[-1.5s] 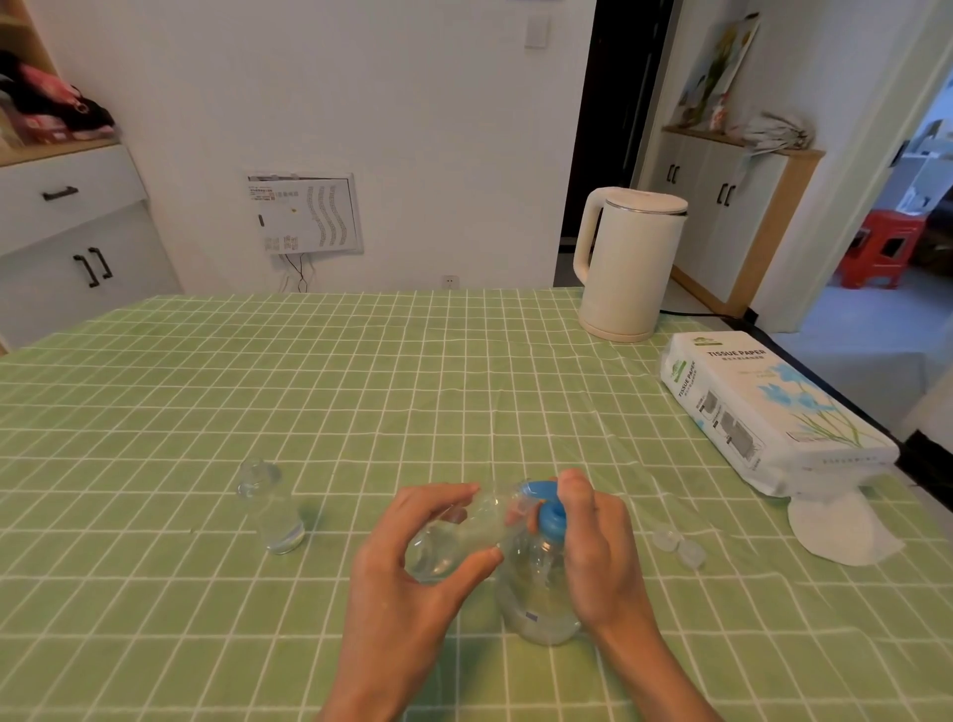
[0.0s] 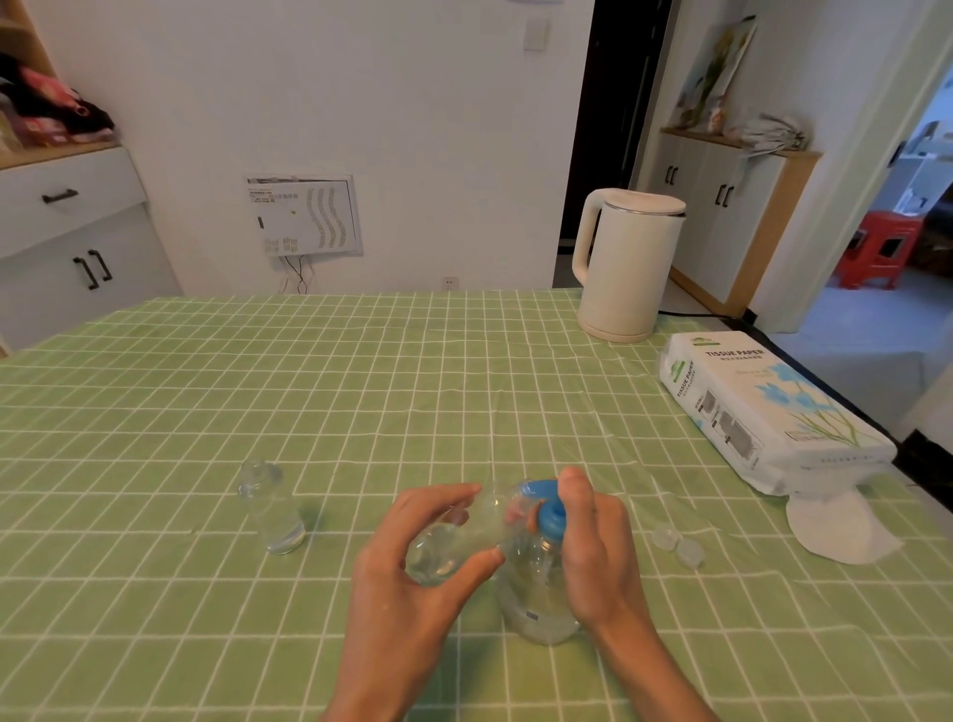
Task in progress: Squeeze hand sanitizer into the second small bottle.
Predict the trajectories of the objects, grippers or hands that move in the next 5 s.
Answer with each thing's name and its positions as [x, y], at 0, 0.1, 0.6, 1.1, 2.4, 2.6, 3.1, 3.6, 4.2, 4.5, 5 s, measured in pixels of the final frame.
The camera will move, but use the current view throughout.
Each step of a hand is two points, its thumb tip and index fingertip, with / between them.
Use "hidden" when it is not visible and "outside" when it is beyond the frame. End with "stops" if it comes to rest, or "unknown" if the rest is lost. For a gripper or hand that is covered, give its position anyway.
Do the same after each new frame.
right hand: [573, 463]/[506, 509] [573, 462]/[508, 514] [568, 473]/[525, 530] [566, 462]/[517, 525] [556, 469]/[515, 523] [555, 466]/[513, 528] [564, 460]/[502, 518] [561, 465]/[506, 516] [563, 459]/[510, 522] [556, 473]/[515, 531] [564, 460]/[522, 535]

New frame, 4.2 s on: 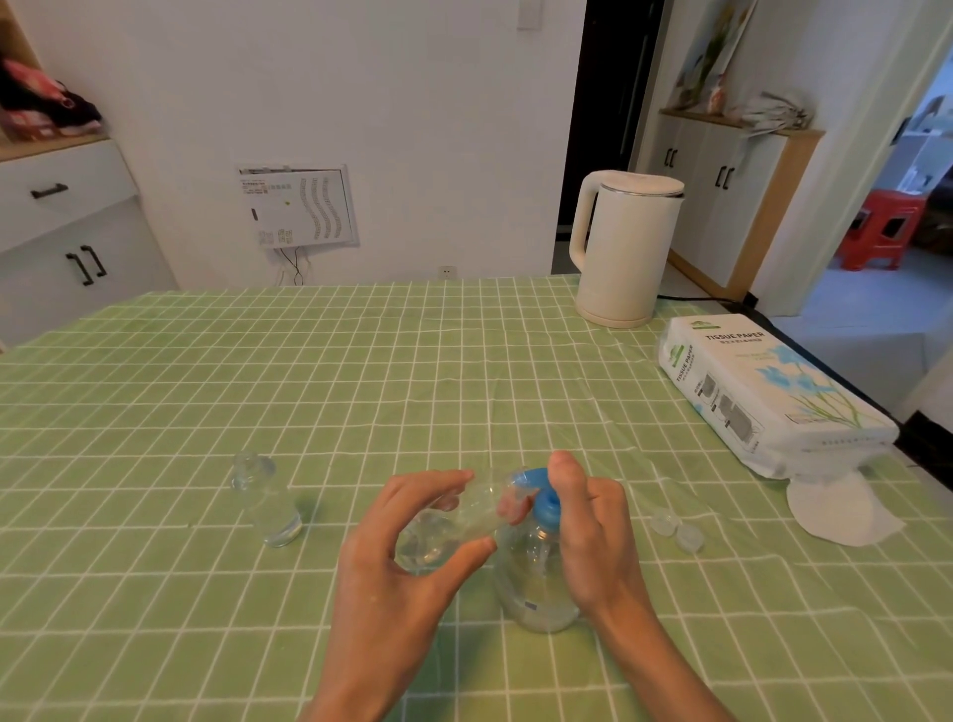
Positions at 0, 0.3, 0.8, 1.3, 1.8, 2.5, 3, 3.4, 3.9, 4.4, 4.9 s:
right hand: [558, 446]/[507, 510] [551, 460]/[512, 519] [559, 447]/[519, 523] [560, 454]/[520, 524] [563, 450]/[520, 522] [563, 451]/[517, 524] [556, 457]/[519, 523] [562, 448]/[520, 522] [560, 455]/[519, 524] [563, 451]/[519, 522] [562, 453]/[522, 529]

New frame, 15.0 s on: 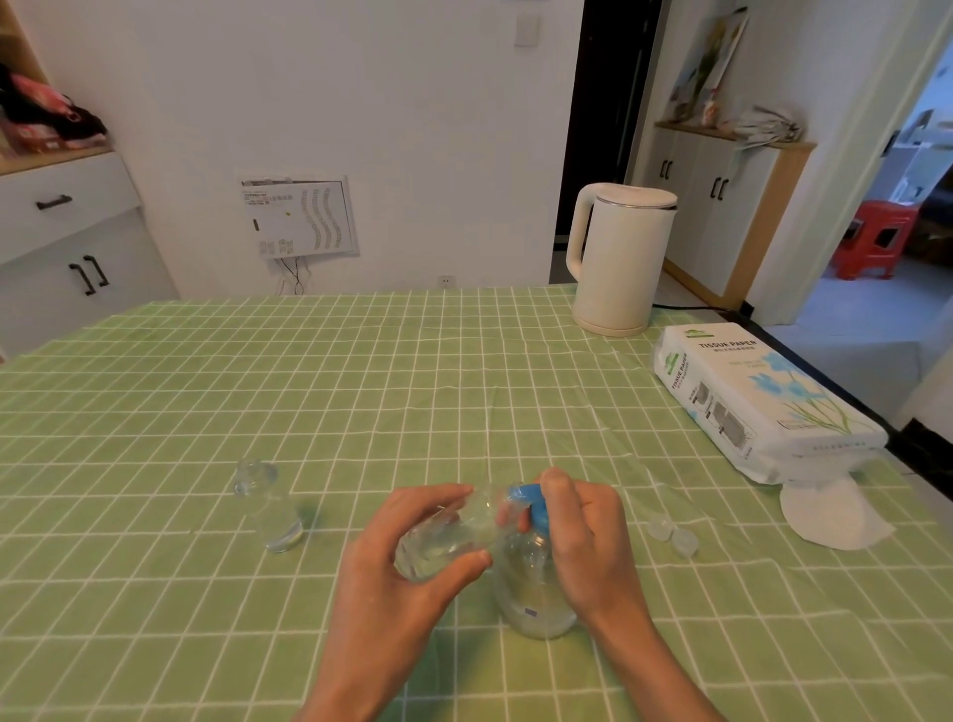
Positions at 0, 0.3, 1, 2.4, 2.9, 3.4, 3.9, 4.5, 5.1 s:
right hand: [549, 471]/[517, 526] [560, 456]/[516, 529] [554, 465]/[520, 530] [560, 458]/[517, 527] [560, 458]/[520, 529] [553, 465]/[511, 525] [560, 455]/[520, 537] [540, 476]/[528, 543] [568, 385]/[501, 471]

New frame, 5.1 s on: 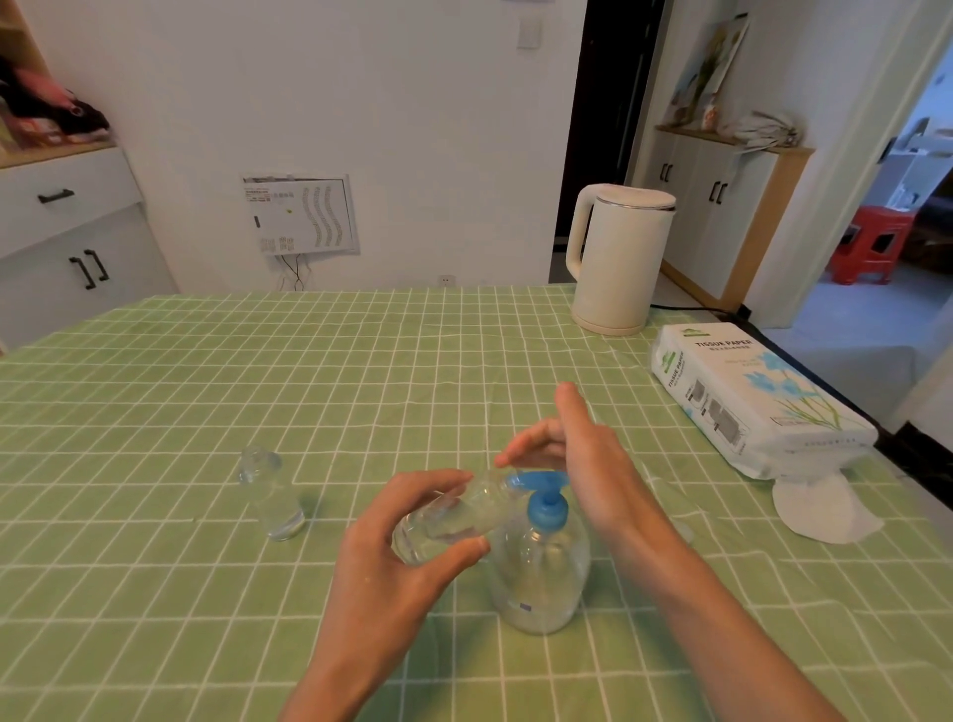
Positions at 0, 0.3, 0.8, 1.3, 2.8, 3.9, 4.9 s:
right hand: [567, 378]/[501, 461] [511, 395]/[488, 453] [506, 410]/[486, 464] [511, 409]/[492, 452] [511, 383]/[482, 449] [512, 384]/[487, 452] [500, 388]/[477, 462]

